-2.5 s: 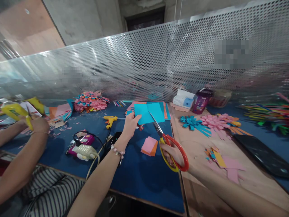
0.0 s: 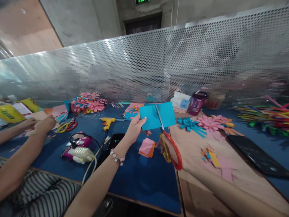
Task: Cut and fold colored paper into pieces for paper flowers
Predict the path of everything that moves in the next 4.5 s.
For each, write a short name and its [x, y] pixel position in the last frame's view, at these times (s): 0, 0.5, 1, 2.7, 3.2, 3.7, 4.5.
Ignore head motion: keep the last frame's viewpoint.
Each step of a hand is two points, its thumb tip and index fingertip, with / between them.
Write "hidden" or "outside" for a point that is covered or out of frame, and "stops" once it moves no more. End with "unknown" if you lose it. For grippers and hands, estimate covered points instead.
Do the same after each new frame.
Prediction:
blue paper sheet: [156, 116] [156, 116] [156, 116] [130, 113] [122, 110] [134, 123] [138, 134]
blue paper piece: hidden hidden hidden [149, 122] [148, 123] [152, 116] [148, 118]
left hand: [148, 118]/[151, 116] [148, 118]/[151, 119] [148, 118]/[152, 117] [130, 115]/[128, 117] [123, 114]/[121, 116] [132, 122]/[128, 121] [144, 125]/[143, 113]

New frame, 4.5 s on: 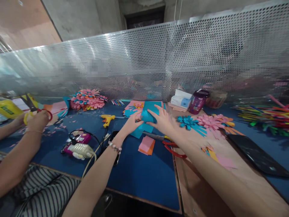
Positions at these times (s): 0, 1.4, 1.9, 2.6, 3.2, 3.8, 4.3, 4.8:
left hand: [144, 123]/[144, 111] [144, 118]/[143, 117] [145, 119]/[143, 118] [145, 119]/[144, 117] [145, 119]/[144, 117] [145, 121]/[145, 119] stops
right hand: [148, 122]/[149, 110] [147, 120]/[149, 120] [147, 120]/[153, 121] [147, 121]/[152, 121] [147, 121]/[152, 121] [147, 125]/[148, 123] [148, 125]/[147, 122] [146, 127]/[144, 123]

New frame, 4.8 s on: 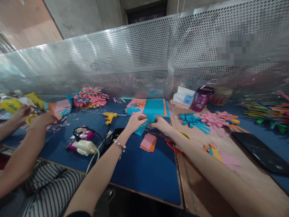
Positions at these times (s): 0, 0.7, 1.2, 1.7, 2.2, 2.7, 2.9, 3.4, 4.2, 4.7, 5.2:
right hand: [148, 125]/[146, 120] [147, 125]/[146, 120] [148, 125]/[146, 121] [149, 125]/[147, 121] [148, 124]/[147, 120] [149, 121]/[149, 121] [150, 122]/[149, 120] [150, 123]/[150, 122] [151, 122]/[152, 123] [151, 120]/[152, 122] [153, 119]/[152, 121]

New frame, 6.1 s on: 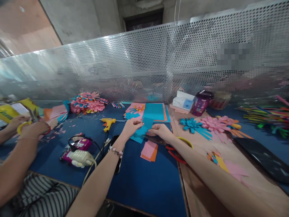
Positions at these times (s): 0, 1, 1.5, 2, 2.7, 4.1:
blue paper sheet: [138, 137] [153, 111] stops
blue paper piece: [145, 126] [137, 115] [148, 125] [149, 132] [148, 125] [148, 124]
left hand: [145, 124]/[144, 125] [134, 116]/[133, 116] [145, 123]/[144, 123] [147, 133]/[145, 133] [147, 127]/[144, 129] [145, 124]/[145, 119]
right hand: [149, 132]/[151, 132] [157, 111]/[160, 111] [151, 124]/[151, 125] [152, 128]/[154, 124] [147, 134]/[149, 120] unknown

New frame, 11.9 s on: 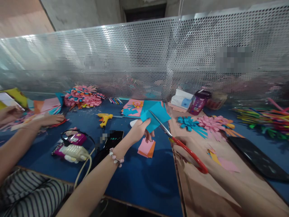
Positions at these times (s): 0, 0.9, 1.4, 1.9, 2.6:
red and yellow scissors: hidden [175, 142] [173, 142] [178, 140] [183, 139]
blue paper piece: [154, 117] [153, 117] [153, 119] [148, 126] [147, 140]
left hand: [152, 120]/[153, 131] [151, 119]/[152, 130] [152, 121]/[154, 132] [151, 126]/[148, 131] [151, 143]/[145, 141]

